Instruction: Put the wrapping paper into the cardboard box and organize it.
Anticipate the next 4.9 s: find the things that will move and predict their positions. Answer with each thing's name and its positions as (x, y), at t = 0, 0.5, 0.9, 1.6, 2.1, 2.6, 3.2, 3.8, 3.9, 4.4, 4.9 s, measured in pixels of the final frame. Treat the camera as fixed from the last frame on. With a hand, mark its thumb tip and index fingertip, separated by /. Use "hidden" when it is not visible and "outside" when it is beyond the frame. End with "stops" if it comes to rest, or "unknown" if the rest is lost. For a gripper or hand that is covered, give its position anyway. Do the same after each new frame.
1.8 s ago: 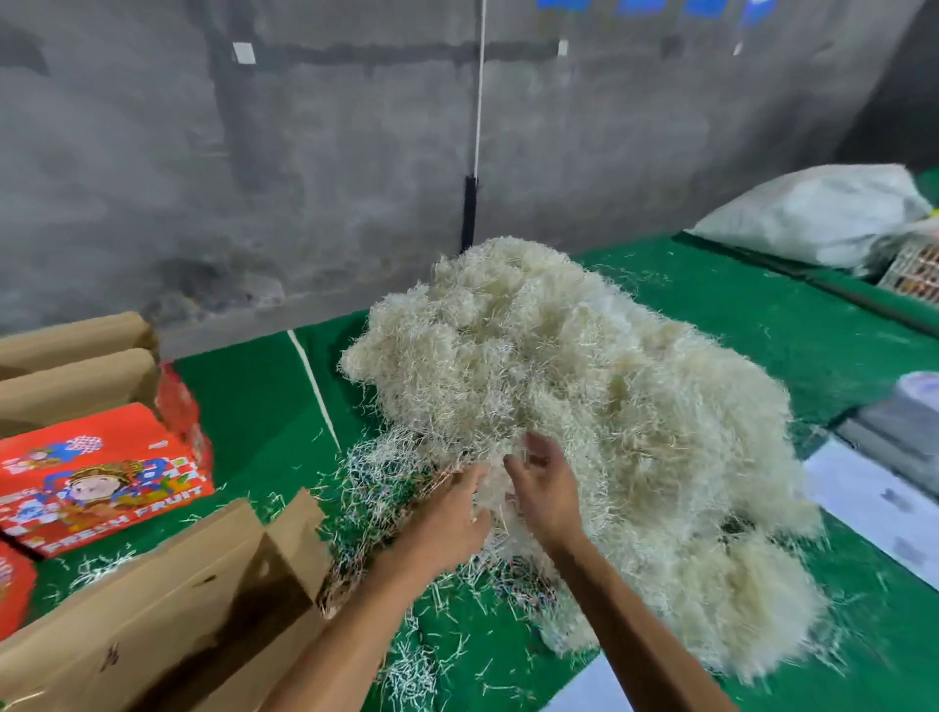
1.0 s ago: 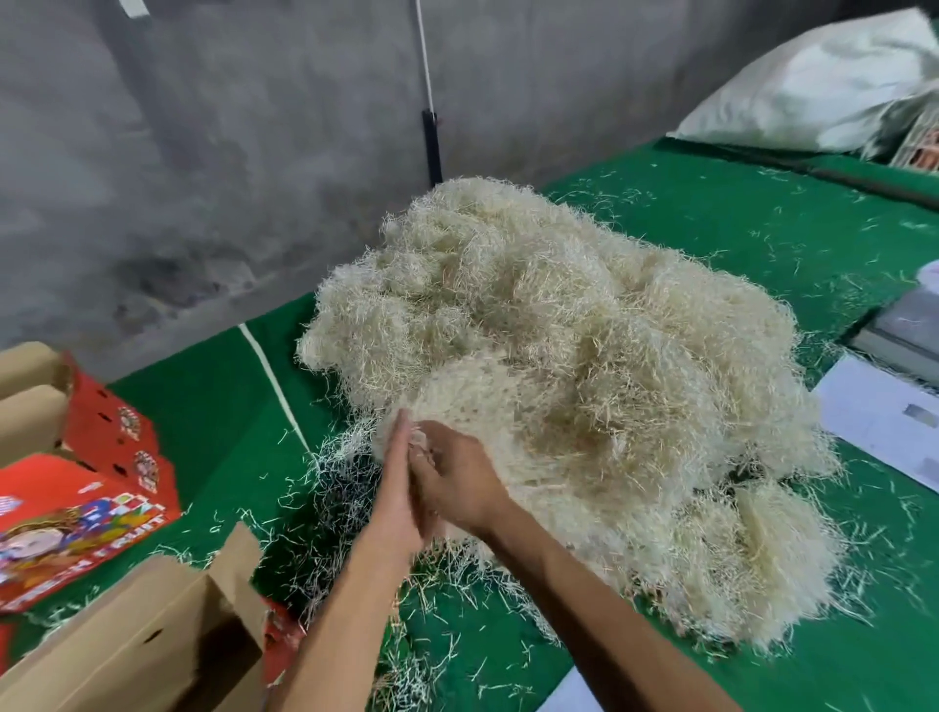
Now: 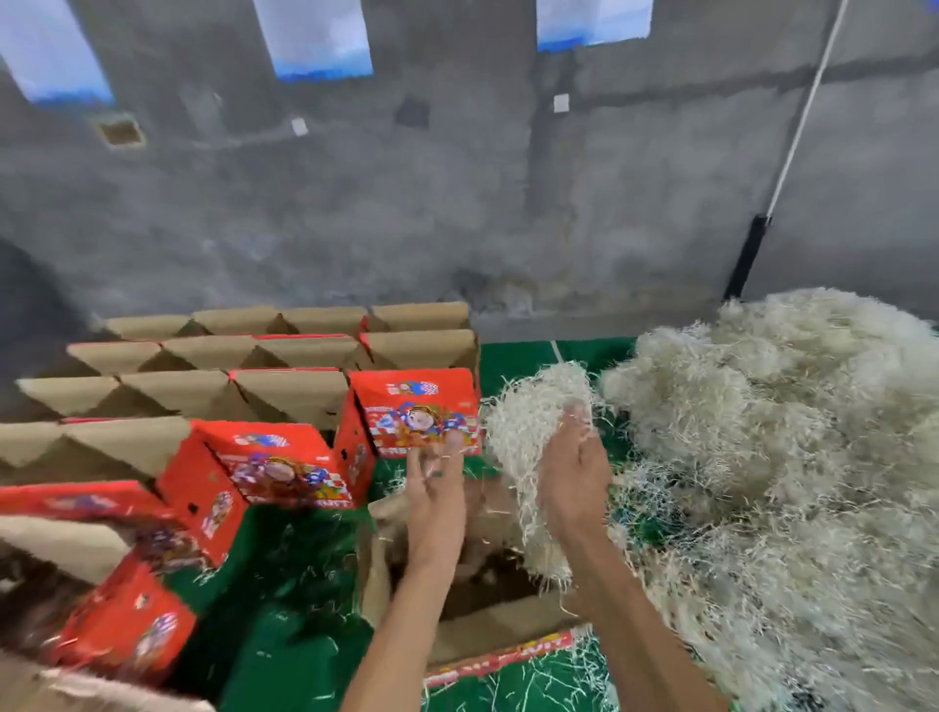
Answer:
bunch of shredded paper: (536, 448) (416, 452) (426, 485) (448, 517) (463, 539) (461, 540) (461, 531) (461, 530) (479, 557) (473, 567) (469, 556)
left hand: (465, 440)/(437, 434) (412, 461)/(417, 475) (404, 475)/(390, 480) unknown
right hand: (569, 407)/(545, 436) (442, 459)/(433, 466) (462, 448)/(456, 492) unknown

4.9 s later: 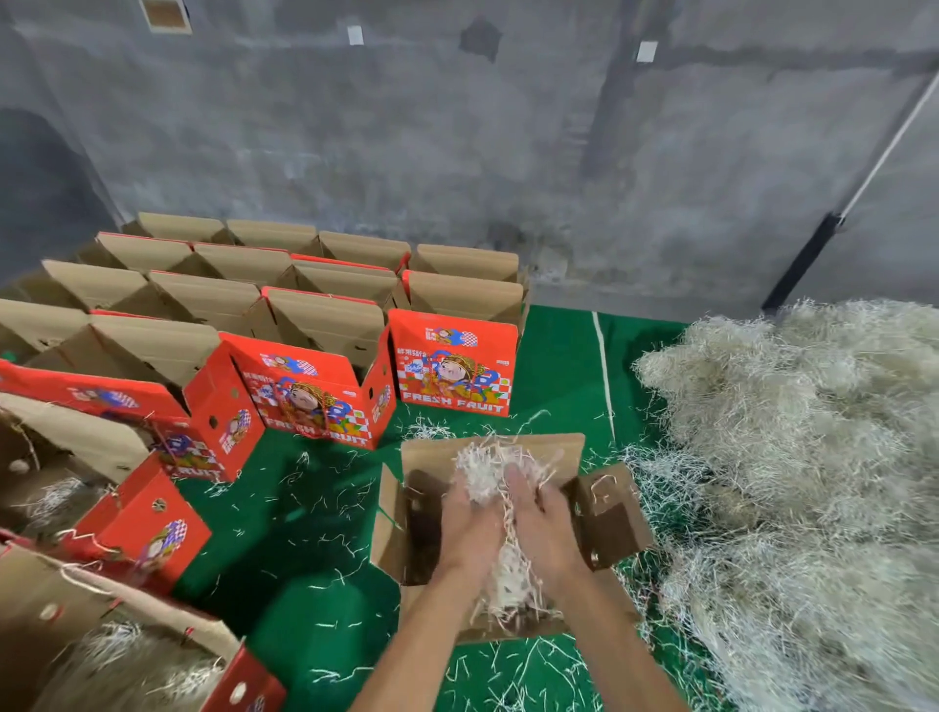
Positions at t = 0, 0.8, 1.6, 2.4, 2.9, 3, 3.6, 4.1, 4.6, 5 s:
bunch of shredded paper: (502, 521) (506, 510) (495, 553) (468, 543) (498, 564) (497, 560) (496, 570) (488, 577) (498, 575) (497, 570)
red cardboard fruit box: (506, 540) (506, 540) (506, 540) (506, 540) (512, 587) (511, 568) (500, 582) stops
left hand: (503, 495)/(470, 471) (491, 528)/(488, 484) (462, 561)/(469, 549) (505, 569)/(499, 577) (455, 589)/(452, 593) (455, 576)/(461, 576) (444, 588)/(446, 528) (448, 567)/(448, 563) (466, 580)/(475, 556) (490, 621)/(480, 612)
right hand: (512, 467)/(496, 487) (508, 513)/(529, 524) (544, 551)/(535, 553) (543, 542)/(530, 547) (554, 583)/(555, 578) (538, 567)/(538, 570) (563, 578)/(547, 544) (533, 572)/(500, 537) (540, 578)/(526, 563) (571, 600)/(517, 545)

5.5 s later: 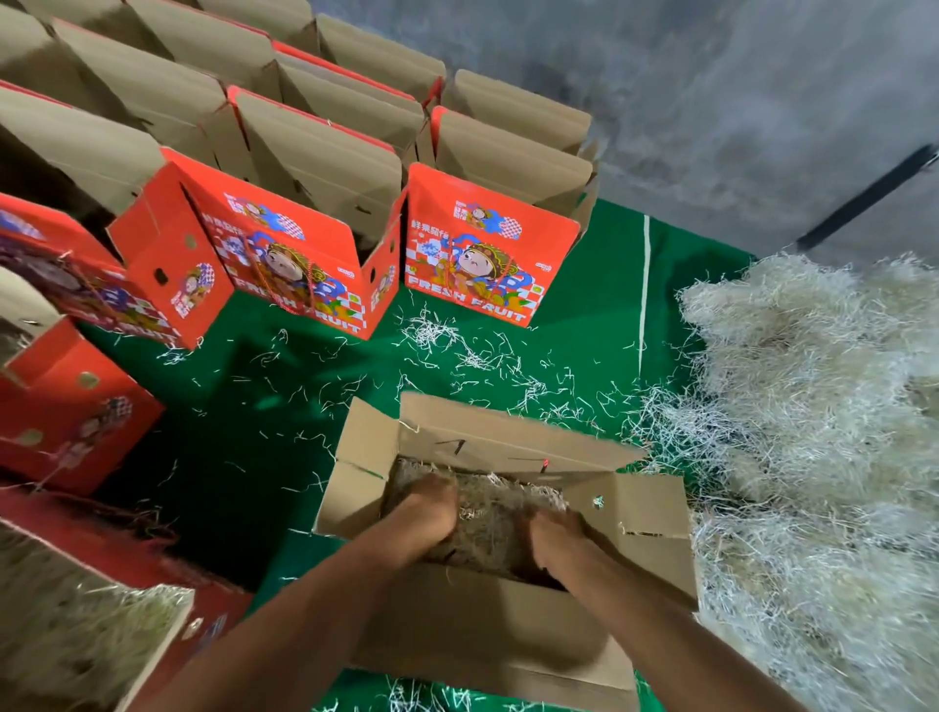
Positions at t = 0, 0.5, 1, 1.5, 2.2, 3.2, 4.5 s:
bunch of shredded paper: (487, 517) (473, 512) (483, 513) (483, 516) (558, 559) (355, 462) hidden
red cardboard fruit box: (506, 540) (506, 540) (506, 540) (506, 540) (531, 559) (377, 506) (101, 418)
left hand: (441, 501)/(441, 490) (434, 511)/(427, 499) (441, 545)/(431, 533) (428, 531)/(419, 515) (591, 513)/(582, 487) (403, 571)/(423, 554) (41, 470)/(114, 453)
right hand: (547, 549)/(538, 527) (489, 525)/(485, 494) (494, 560)/(477, 550) (546, 542)/(530, 503) (685, 504)/(673, 498) (474, 489)/(484, 468) (127, 417)/(195, 415)

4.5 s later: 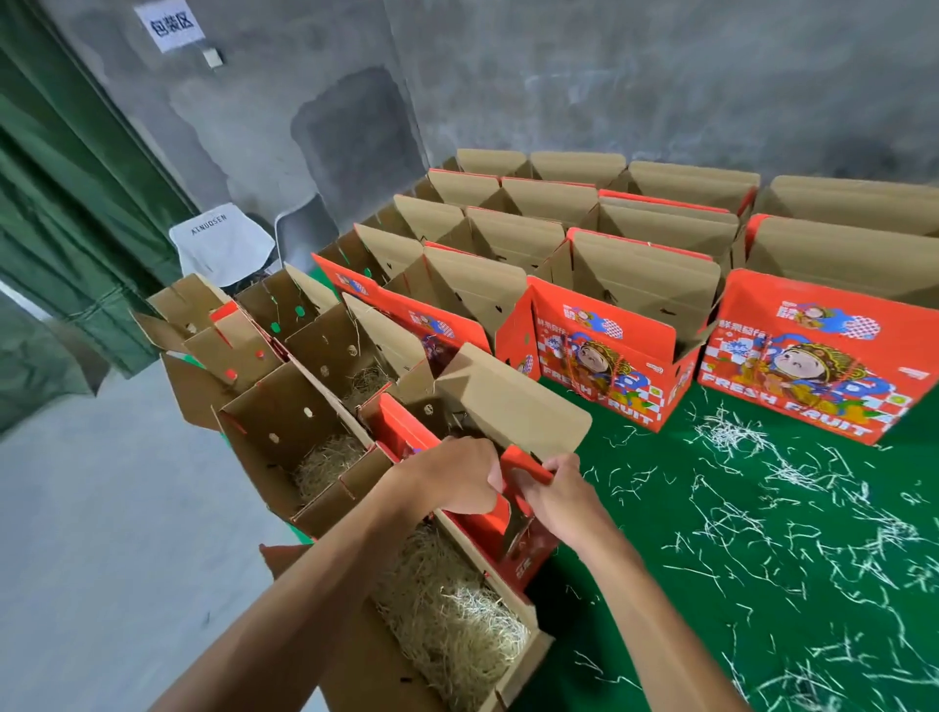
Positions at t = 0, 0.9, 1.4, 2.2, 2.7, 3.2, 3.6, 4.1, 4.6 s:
red cardboard fruit box: (477, 462) (451, 436) (460, 416) (460, 416) (460, 416) (460, 416) (460, 416) (471, 425) (431, 395)
left hand: (472, 491)/(500, 490) (461, 453)/(472, 458) (315, 485)/(332, 468) (218, 306)/(212, 307) (227, 321)/(233, 320) (256, 292)/(261, 298) (399, 360)/(395, 371) (467, 485)/(432, 487) (433, 423)/(415, 432)
right hand: (508, 465)/(542, 474) (511, 452)/(513, 448) (324, 471)/(335, 468) (216, 305)/(225, 298) (253, 315)/(258, 327) (279, 288)/(282, 296) (419, 346)/(415, 353) (478, 447)/(508, 486) (444, 408)/(458, 437)

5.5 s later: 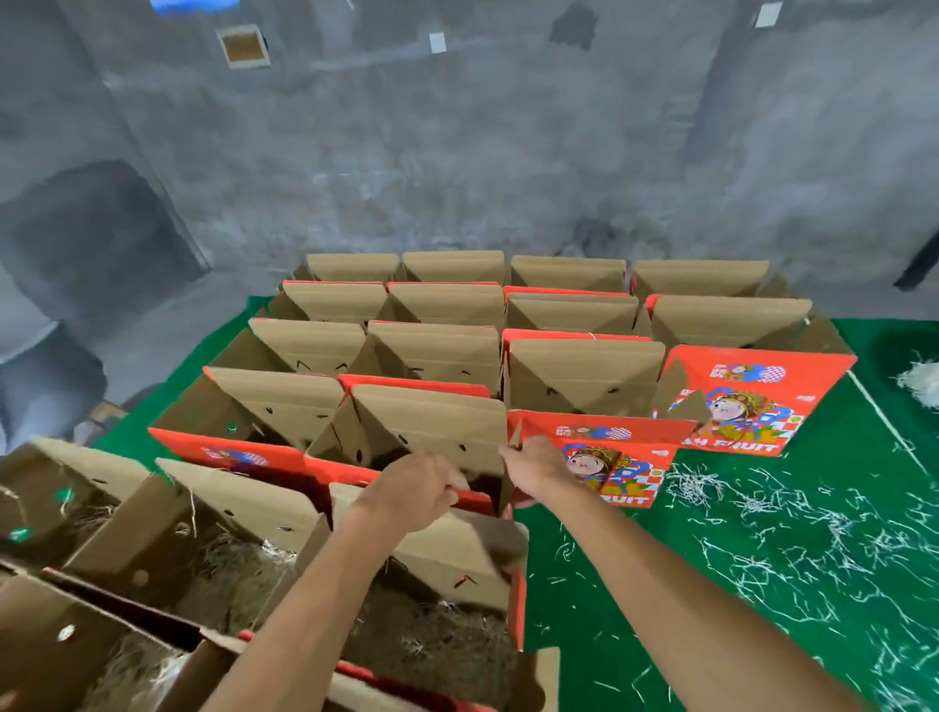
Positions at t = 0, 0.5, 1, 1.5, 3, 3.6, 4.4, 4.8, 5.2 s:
red cardboard fruit box: (423, 448) (534, 518) (921, 655) outside outside stops
left hand: (455, 488)/(461, 501) (590, 553)/(602, 568) outside outside outside outside outside outside outside
right hand: (496, 447)/(507, 470) (651, 535)/(646, 546) outside outside outside outside outside outside outside

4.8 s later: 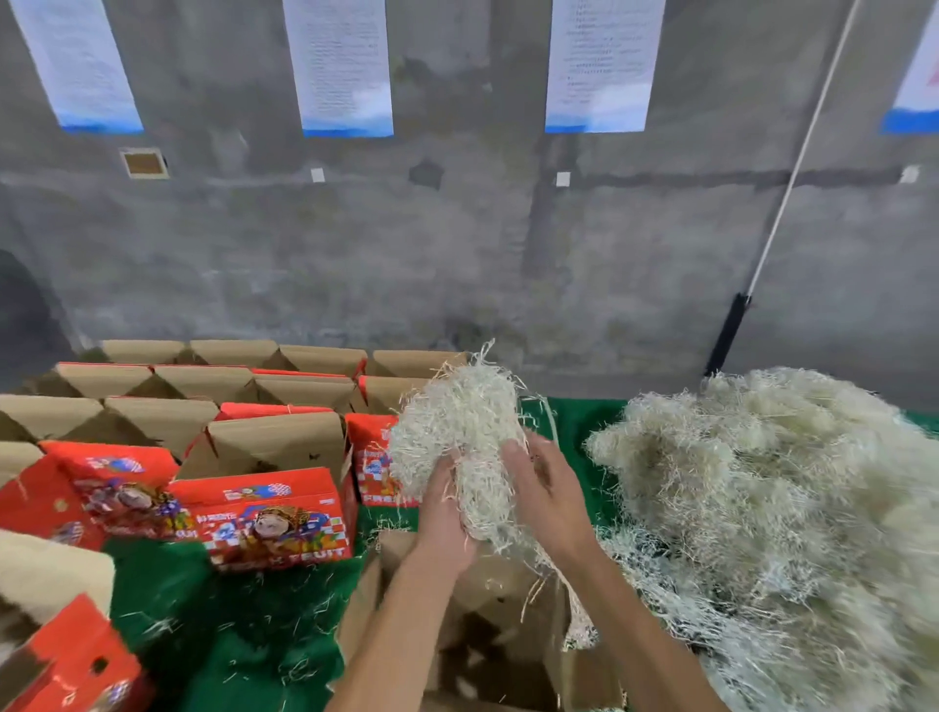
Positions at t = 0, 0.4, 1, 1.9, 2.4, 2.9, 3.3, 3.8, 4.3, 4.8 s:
bunch of shredded paper: (467, 448) (518, 456) (470, 448) (548, 509) (541, 555) (499, 564) (494, 585) (487, 585) (468, 540) (488, 583)
left hand: (466, 461)/(482, 470) (492, 435)/(501, 441) (461, 428)/(470, 429) (570, 477)/(547, 478) (502, 514)/(467, 503) (516, 566)/(489, 560) (493, 595)/(484, 553) (379, 537)/(393, 548) (455, 561)/(462, 553) (430, 556)/(432, 574)
right hand: (510, 442)/(507, 438) (553, 483)/(544, 499) (699, 472)/(713, 479) (623, 479)/(639, 473) (623, 502)/(625, 517) (525, 524)/(532, 537) (535, 524)/(532, 564) (635, 535)/(624, 538) (504, 537)/(484, 526) (551, 538)/(552, 585)

